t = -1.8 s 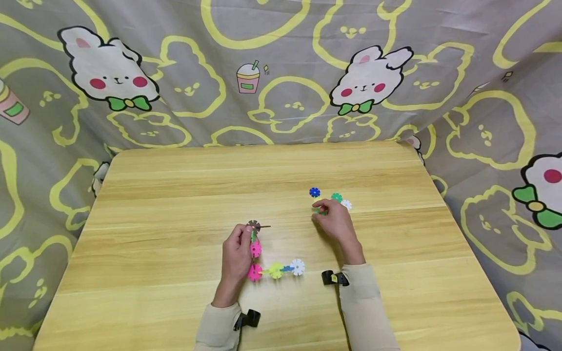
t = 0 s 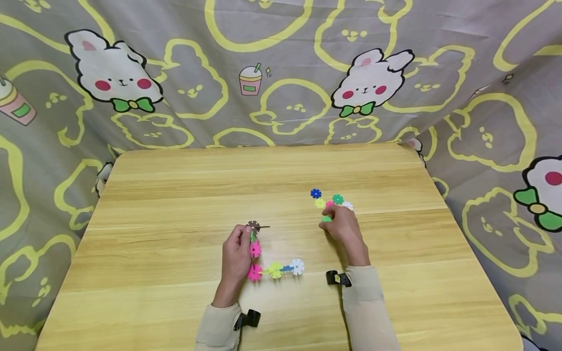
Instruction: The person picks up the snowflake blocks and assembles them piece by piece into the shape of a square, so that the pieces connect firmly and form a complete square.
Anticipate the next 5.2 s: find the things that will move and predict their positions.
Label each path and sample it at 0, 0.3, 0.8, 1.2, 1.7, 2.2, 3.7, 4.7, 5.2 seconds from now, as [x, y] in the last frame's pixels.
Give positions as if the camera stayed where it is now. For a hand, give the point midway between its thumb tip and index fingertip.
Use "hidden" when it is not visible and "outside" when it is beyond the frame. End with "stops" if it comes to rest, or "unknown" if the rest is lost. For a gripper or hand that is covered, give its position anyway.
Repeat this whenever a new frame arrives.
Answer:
multicolored snowflake block assembly: [261, 261] [261, 261] [257, 253] [255, 240] [259, 238] [262, 241] [267, 246] stops
light green snowflake block: [327, 218] [325, 217] [317, 218] [303, 216] [292, 207] [286, 208] [282, 213] [283, 212] [277, 215]
left hand: [252, 232] [252, 231] [246, 224] [244, 212] [249, 209] [254, 212] [260, 215] [263, 214] [270, 212]
right hand: [323, 220] [321, 223] [317, 222] [307, 216] [294, 208] [288, 207] [282, 212] [283, 210] [279, 213]

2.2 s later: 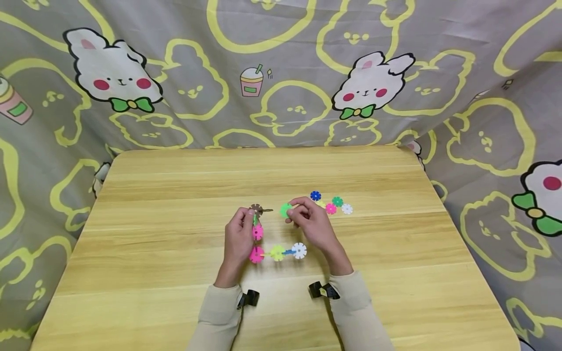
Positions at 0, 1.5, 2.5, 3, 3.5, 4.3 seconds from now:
light green snowflake block: [286, 211] [282, 215] [283, 214] [278, 217] stops
left hand: [254, 214] [261, 218] [263, 217] [271, 215] stops
right hand: [288, 210] [283, 215] [284, 213] [280, 215] [278, 216] [309, 204]

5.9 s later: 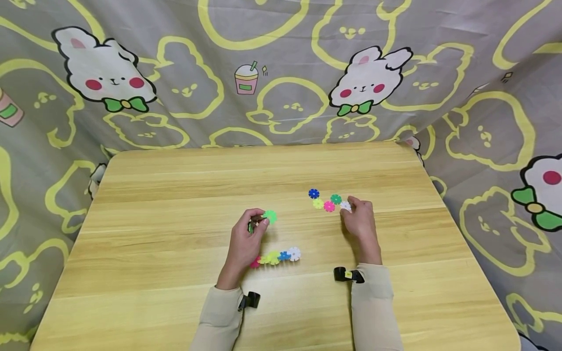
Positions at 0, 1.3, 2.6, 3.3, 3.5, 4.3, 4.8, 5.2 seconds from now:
white snowflake block: [345, 206] [344, 207] [307, 204] [297, 211] [296, 211] [287, 216] stops
right hand: [348, 203] [344, 207] [307, 206] [295, 213] [294, 214] [286, 219] [284, 223] [283, 223]

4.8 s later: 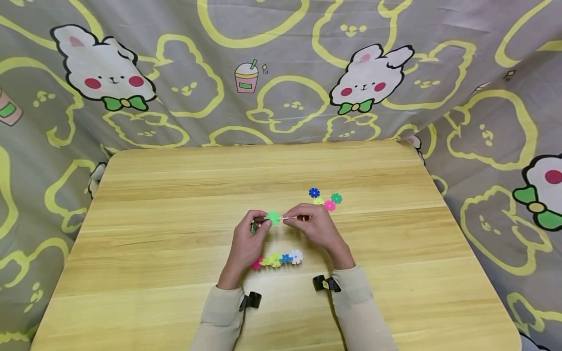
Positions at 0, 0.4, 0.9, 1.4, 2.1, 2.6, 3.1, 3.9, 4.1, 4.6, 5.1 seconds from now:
right hand: [285, 222] [284, 223] [283, 222] [282, 220] [296, 214] [307, 208] [321, 204] [329, 204] [329, 204] [330, 207] [330, 210]

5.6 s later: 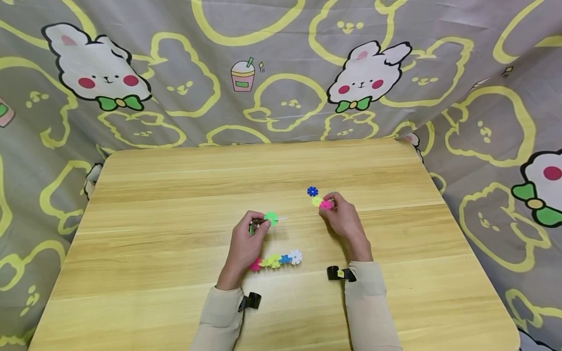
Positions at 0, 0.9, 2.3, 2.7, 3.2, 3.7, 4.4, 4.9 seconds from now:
multicolored snowflake block assembly: [266, 253] [266, 253] [265, 252] [266, 252] [265, 252] [264, 251] [272, 245] [277, 249]
pink snowflake block: [327, 205] [307, 205] [293, 214] [293, 214] [291, 215] [287, 214] [292, 206] [290, 205]
right hand: [323, 205] [304, 206] [290, 214] [291, 214] [288, 215] [284, 214] [292, 203] [293, 202]

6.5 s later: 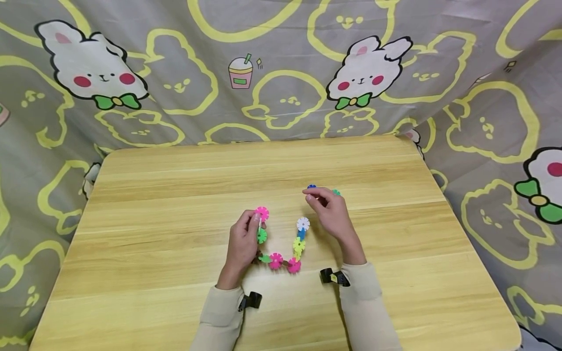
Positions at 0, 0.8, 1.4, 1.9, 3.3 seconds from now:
yellow snowflake block: [317, 199] [317, 199] [317, 199] [317, 200] [301, 196]
right hand: [306, 195] [323, 195] [318, 198] [317, 201] [302, 196]

